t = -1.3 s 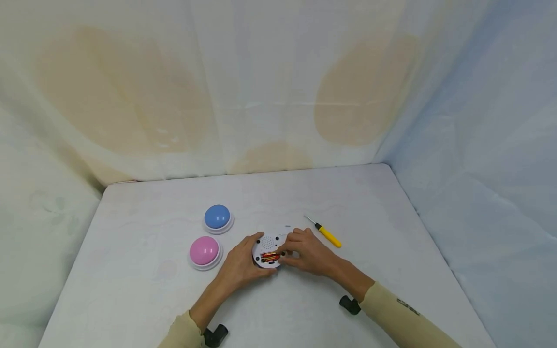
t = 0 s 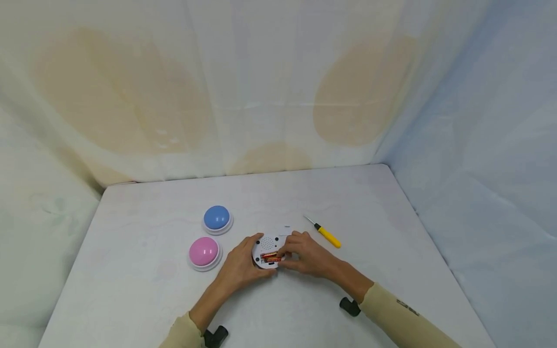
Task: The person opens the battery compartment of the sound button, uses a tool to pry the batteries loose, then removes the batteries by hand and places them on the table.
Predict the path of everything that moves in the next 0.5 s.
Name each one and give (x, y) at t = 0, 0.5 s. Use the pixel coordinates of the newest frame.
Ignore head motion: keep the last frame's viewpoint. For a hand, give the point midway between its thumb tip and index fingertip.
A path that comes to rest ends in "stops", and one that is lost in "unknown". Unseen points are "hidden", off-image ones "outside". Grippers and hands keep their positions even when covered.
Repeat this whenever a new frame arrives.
small red and black battery: (272, 259) (312, 224)
right hand: (283, 263) (321, 227)

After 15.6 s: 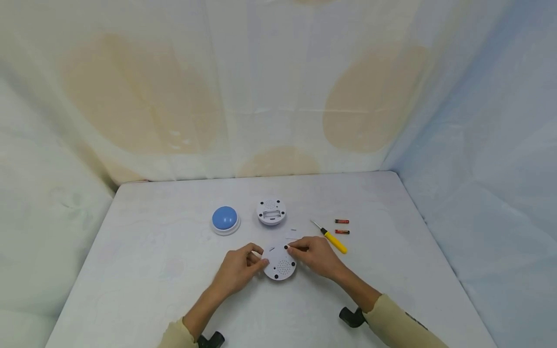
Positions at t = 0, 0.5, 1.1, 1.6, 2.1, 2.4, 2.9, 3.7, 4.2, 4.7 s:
pink sound button: (279, 262) (280, 266) (273, 250) (275, 256) stops
left hand: (271, 259) (276, 258) (268, 247) (266, 258) (268, 271) (269, 275) (275, 261) (278, 264) stops
right hand: (291, 250) (285, 250) (286, 249) (288, 250) (289, 248) (288, 248) (286, 247) (286, 248) (287, 248) (286, 261)

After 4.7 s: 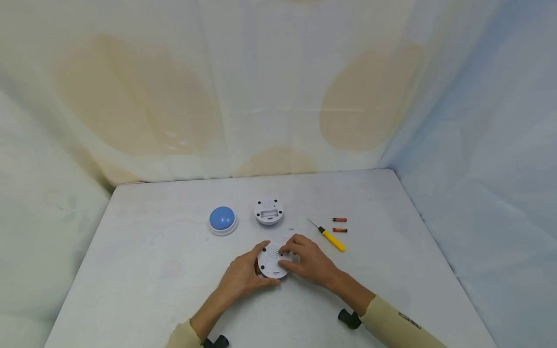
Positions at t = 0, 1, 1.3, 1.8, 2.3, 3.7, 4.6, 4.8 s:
right hand: (284, 261) (279, 271) (281, 273) (279, 273) (280, 274) (281, 275) (282, 269) (283, 266)

